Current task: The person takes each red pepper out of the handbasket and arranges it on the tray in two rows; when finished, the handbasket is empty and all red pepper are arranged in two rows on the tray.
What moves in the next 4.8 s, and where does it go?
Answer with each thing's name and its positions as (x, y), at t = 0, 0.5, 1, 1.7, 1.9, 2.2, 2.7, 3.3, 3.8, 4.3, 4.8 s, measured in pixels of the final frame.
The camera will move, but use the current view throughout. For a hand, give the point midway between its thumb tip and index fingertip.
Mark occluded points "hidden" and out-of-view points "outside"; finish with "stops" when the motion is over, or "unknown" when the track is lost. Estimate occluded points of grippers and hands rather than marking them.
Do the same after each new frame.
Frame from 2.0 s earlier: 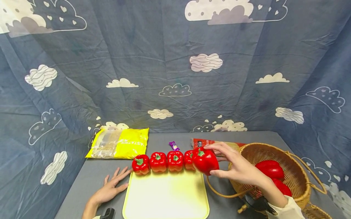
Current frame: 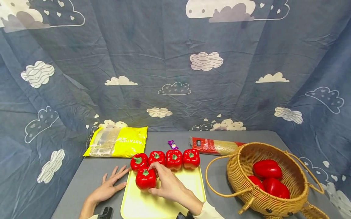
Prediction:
red bell pepper: (146, 179) (139, 181) (138, 182) (136, 183) stops
right hand: (155, 179) (147, 181) (147, 181) (145, 183) (144, 183) (144, 183) (143, 183) (143, 183) (144, 181) (147, 178) (153, 172)

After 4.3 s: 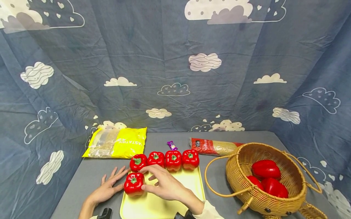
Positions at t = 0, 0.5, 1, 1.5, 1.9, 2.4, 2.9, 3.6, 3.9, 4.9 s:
right hand: (146, 178) (152, 173) (165, 169) (185, 164) (203, 161) (230, 159) (250, 156) (255, 157) (255, 158) (262, 166)

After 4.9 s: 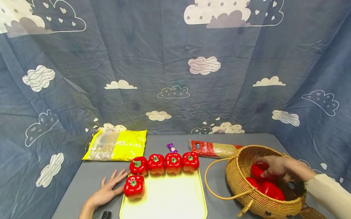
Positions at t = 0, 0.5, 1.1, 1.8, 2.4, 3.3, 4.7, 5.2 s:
red bell pepper: (263, 172) (261, 172) (259, 171) (259, 166) (261, 163) (258, 156) (229, 154) (211, 162)
right hand: (262, 168) (262, 169) (260, 169) (257, 165) (259, 163) (253, 154) (227, 150) (211, 159)

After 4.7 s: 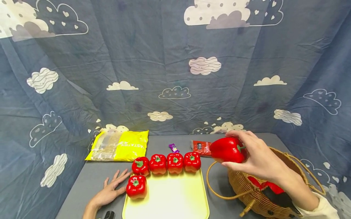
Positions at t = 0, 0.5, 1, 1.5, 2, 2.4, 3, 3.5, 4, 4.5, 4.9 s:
red bell pepper: (228, 150) (212, 159) (190, 170) (176, 173) (168, 177) (166, 179) (163, 182) (160, 186) (159, 187) (158, 186) (158, 185)
right hand: (228, 149) (212, 158) (189, 169) (175, 173) (167, 177) (168, 177) (166, 181) (164, 185) (163, 187) (161, 184) (162, 182)

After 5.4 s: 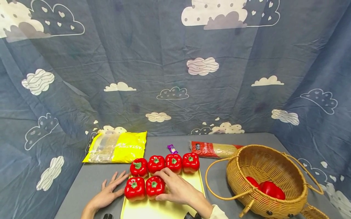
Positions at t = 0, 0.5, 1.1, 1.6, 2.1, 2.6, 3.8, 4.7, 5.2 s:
right hand: (160, 185) (160, 185) (161, 186) (171, 181) (192, 174) (223, 167) (263, 178) (257, 183) (258, 182)

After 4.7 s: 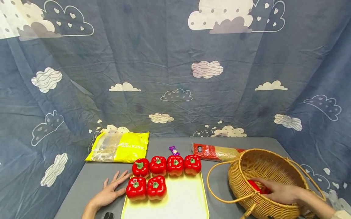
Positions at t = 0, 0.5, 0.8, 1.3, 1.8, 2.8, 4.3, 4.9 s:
red bell pepper: (269, 192) (271, 195) (271, 194) (268, 188) (271, 185) (271, 171) (257, 168) (243, 167)
right hand: (258, 187) (260, 186) (259, 186) (261, 179) (264, 172) (266, 159) (253, 161) (238, 164)

